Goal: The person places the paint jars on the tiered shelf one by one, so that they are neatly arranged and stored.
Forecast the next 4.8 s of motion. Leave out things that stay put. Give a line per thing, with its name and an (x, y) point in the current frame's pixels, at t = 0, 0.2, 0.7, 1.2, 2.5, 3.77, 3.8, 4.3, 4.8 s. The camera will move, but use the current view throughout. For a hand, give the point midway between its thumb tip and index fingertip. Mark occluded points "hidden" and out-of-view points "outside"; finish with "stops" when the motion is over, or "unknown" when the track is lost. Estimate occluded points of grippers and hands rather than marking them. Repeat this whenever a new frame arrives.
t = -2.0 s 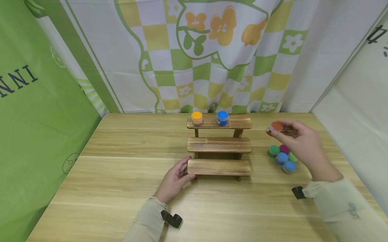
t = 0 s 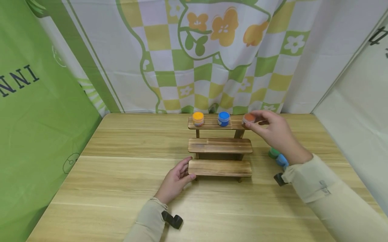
right hand: (249, 119) (248, 118) (247, 118) (254, 124) (275, 148) (300, 149) (300, 149) (297, 146) (295, 146)

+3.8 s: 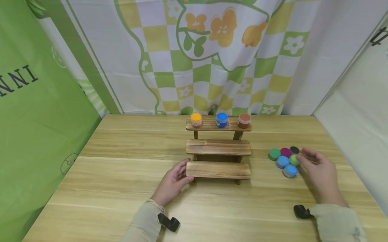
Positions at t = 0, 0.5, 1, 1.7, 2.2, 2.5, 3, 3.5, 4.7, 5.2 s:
black paint jar: (294, 151) (294, 151) (294, 150) (301, 150) (301, 151) (303, 150) (306, 144) (301, 137) (256, 138) (239, 140)
right hand: (300, 151) (297, 148) (296, 148) (304, 147) (301, 149) (301, 148) (306, 142) (302, 136) (258, 137) (240, 139)

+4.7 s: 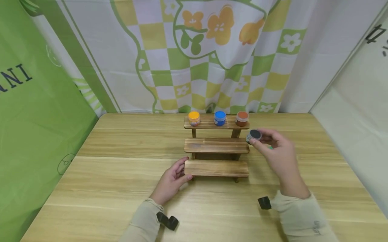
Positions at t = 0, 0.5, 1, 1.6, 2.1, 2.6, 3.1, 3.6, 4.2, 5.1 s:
black paint jar: (254, 136) (237, 139) (222, 139) (206, 140) (198, 139) (195, 142) stops
right hand: (256, 136) (238, 137) (223, 138) (208, 138) (199, 138) (197, 141) (197, 140) (203, 141) (221, 142) (247, 149)

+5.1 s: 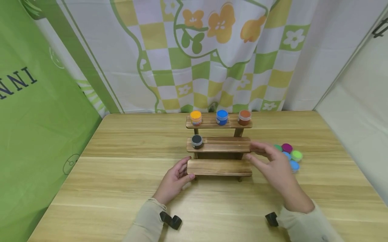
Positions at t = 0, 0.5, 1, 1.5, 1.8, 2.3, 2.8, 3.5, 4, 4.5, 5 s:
light blue paint jar: (295, 166) (295, 166) (295, 166) (295, 166) (295, 166) (292, 167) (292, 167) (290, 160) (272, 152) (259, 148) (248, 146)
right hand: (249, 149) (261, 153) (274, 157) (287, 159) (292, 160) (294, 162) (291, 163) (290, 157) (273, 150) (259, 146) (249, 144)

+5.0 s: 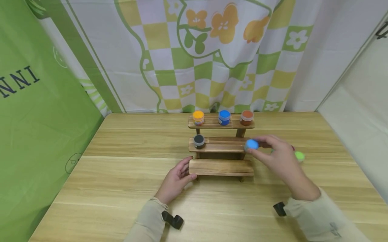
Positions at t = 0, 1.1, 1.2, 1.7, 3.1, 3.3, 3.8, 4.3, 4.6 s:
light blue paint jar: (251, 147) (231, 141) (230, 141) (226, 140) stops
right hand: (251, 145) (232, 140) (231, 140) (227, 139) (239, 141) (243, 142) (253, 145) (266, 144) (273, 143)

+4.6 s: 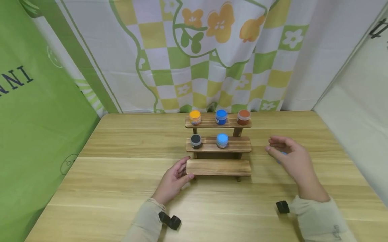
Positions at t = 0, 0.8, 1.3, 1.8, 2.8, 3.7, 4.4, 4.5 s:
lime green paint jar: (294, 156) (294, 156) (294, 156) (294, 156) (296, 147) (267, 145) (254, 146) (253, 147)
right hand: (270, 142) (288, 142) (295, 147) (293, 152) (295, 143) (268, 143) (256, 146) (255, 146)

